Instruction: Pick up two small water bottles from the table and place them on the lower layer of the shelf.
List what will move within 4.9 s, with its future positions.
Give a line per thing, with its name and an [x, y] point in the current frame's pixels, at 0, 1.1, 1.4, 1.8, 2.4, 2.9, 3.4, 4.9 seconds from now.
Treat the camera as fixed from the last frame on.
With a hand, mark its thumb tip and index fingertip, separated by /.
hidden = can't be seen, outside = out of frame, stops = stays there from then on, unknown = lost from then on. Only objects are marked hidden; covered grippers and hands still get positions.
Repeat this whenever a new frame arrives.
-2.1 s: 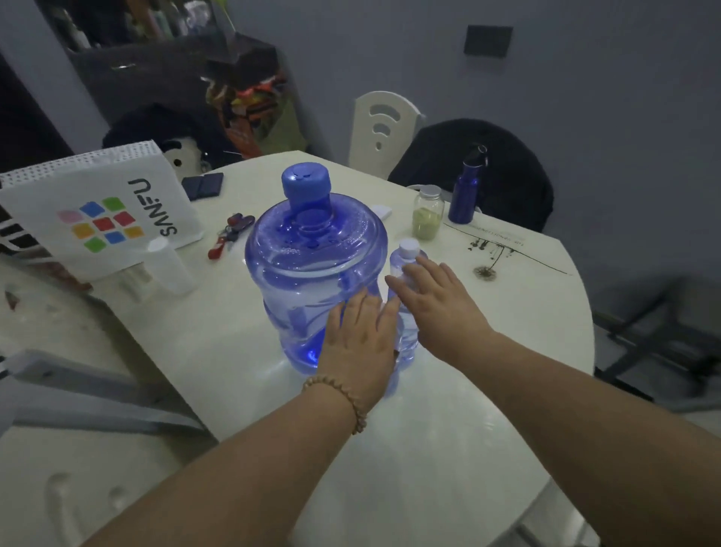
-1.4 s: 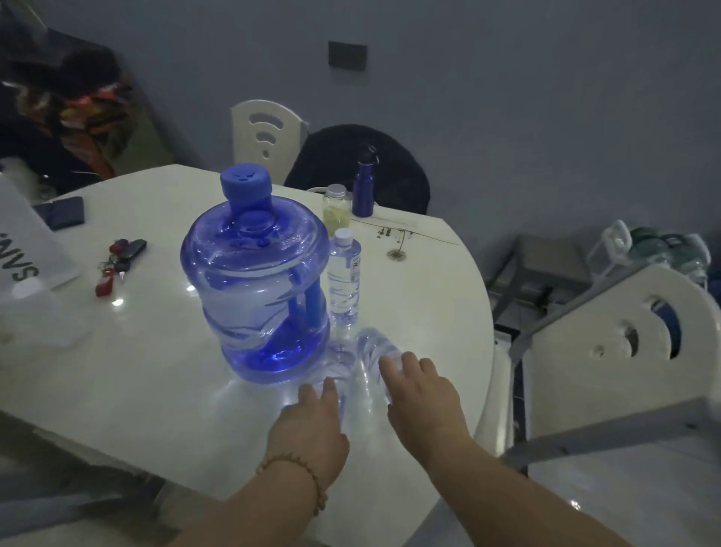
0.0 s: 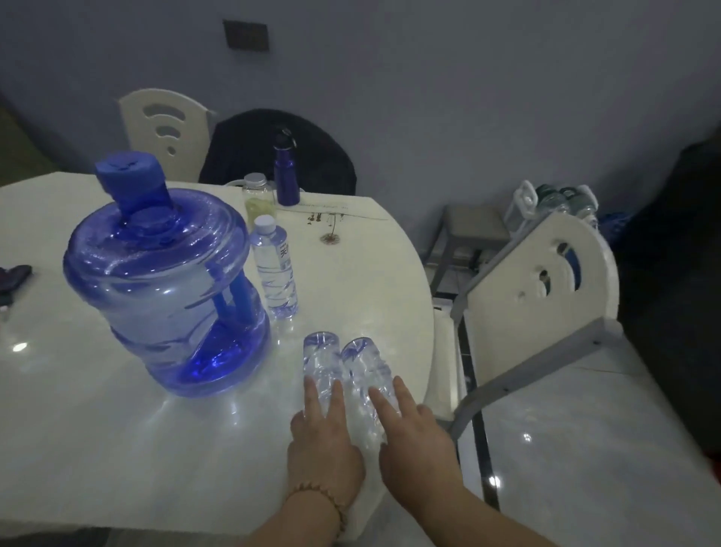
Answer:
small clear water bottle: [323, 370] outside outside outside [704, 210] [614, 219] [548, 245] [526, 243]
small clear water bottle: [368, 374] outside outside outside outside [638, 220] [567, 249] [540, 247]
left hand: [347, 437]/[333, 372] outside outside outside [719, 249]/[705, 213] [629, 247]/[615, 223] [555, 262]/[547, 245] [526, 257]/[533, 246]
right hand: [393, 437]/[374, 377] outside outside outside outside [645, 241]/[638, 218] [566, 262]/[568, 249] [536, 257]/[537, 248]

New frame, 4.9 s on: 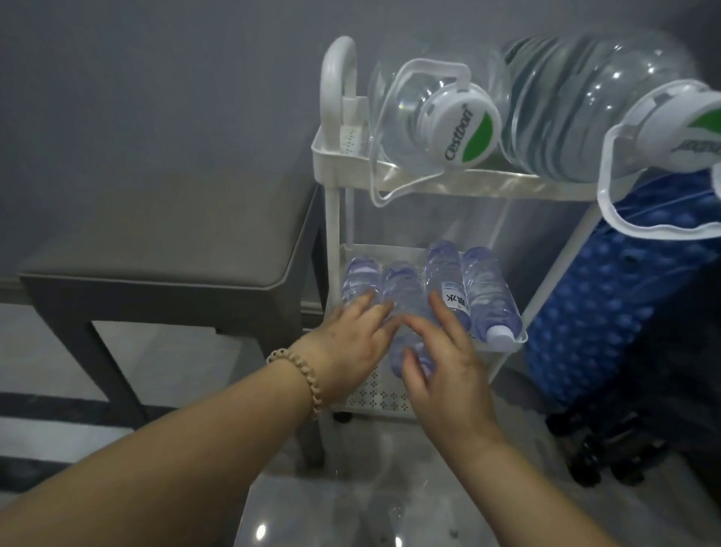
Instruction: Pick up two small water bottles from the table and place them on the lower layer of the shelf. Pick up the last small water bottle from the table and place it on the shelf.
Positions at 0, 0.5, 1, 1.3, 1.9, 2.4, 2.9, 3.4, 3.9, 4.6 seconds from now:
small clear water bottle: [407, 310] [403, 285] stops
left hand: [372, 343]/[398, 298] [372, 324]/[382, 294] [376, 325]/[379, 277] [369, 329]/[379, 286] [365, 412]/[364, 289] unknown
right hand: [398, 349]/[396, 314] [400, 348]/[390, 289] [384, 350]/[399, 291] [383, 352]/[398, 290] [396, 494]/[432, 301] unknown

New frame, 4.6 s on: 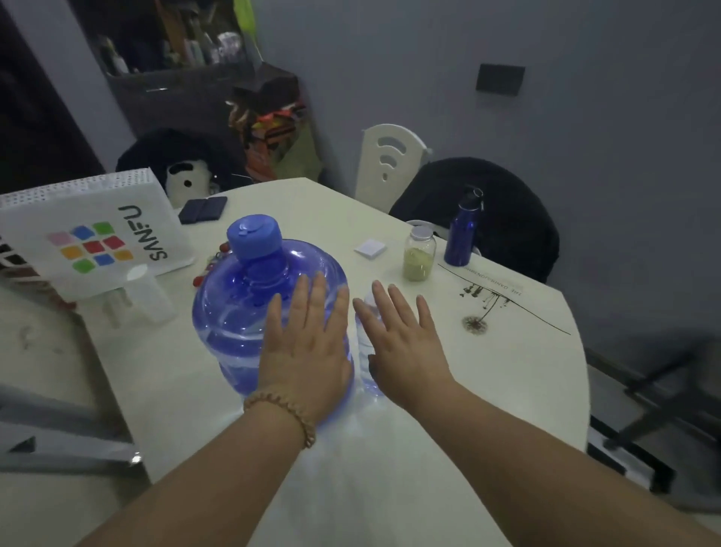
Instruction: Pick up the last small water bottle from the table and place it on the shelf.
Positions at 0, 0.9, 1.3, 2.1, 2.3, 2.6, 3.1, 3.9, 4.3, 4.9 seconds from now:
small clear water bottle: [368, 350] [397, 430] [409, 514] [477, 539] outside outside hidden outside outside outside
left hand: [349, 340]/[339, 279] [369, 428]/[395, 367] [387, 527]/[417, 467] [423, 544]/[474, 505] outside unknown
right hand: [378, 360]/[364, 304] [403, 472]/[403, 412] outside/[440, 520] outside/[496, 530] outside unknown

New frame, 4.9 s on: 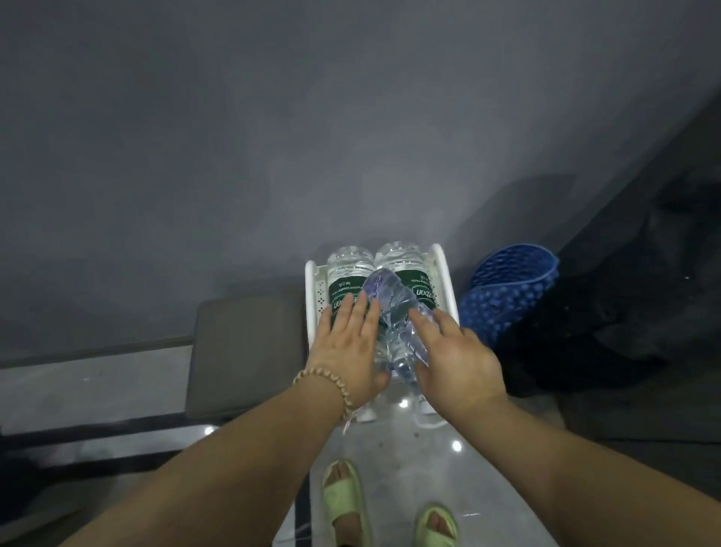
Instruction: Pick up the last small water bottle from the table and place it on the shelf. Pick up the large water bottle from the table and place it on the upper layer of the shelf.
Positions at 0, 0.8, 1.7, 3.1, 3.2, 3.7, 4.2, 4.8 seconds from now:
small clear water bottle: [397, 312] [374, 279] [386, 301] stops
left hand: [397, 361]/[376, 290] [366, 353]/[354, 288] [365, 336]/[350, 280] unknown
right hand: [412, 357]/[414, 300] [358, 313]/[378, 274] [363, 309]/[381, 274] unknown

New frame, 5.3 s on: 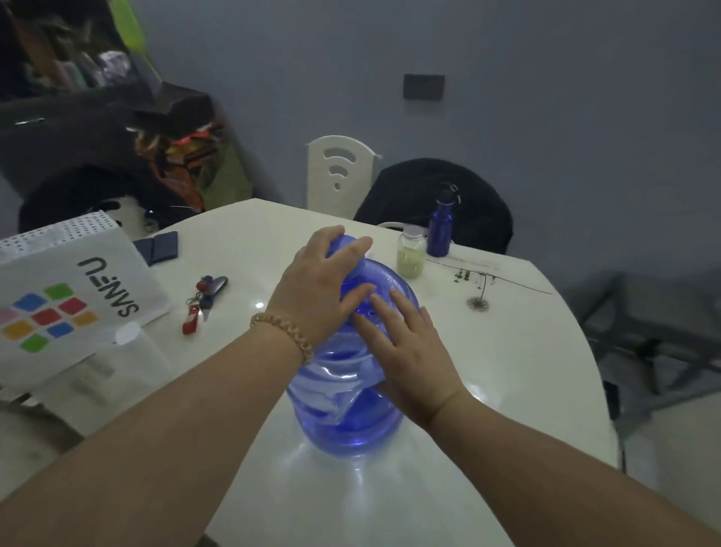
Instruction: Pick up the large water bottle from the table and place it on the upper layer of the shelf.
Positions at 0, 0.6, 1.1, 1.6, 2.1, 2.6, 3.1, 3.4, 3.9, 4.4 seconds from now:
large blue water jug: [349, 355] [383, 406] [472, 496] [495, 518] [503, 523] [493, 538] [496, 544] outside outside hidden
left hand: [367, 286]/[365, 240] [427, 344]/[417, 297] [599, 465]/[588, 408] [653, 508]/[630, 418] [653, 494]/[614, 413] [641, 482]/[618, 422] [656, 489]/[639, 439] outside unknown
right hand: [374, 385]/[354, 315] [439, 452]/[417, 382] outside/[574, 502] outside/[622, 543] outside/[689, 501] outside outside outside unknown

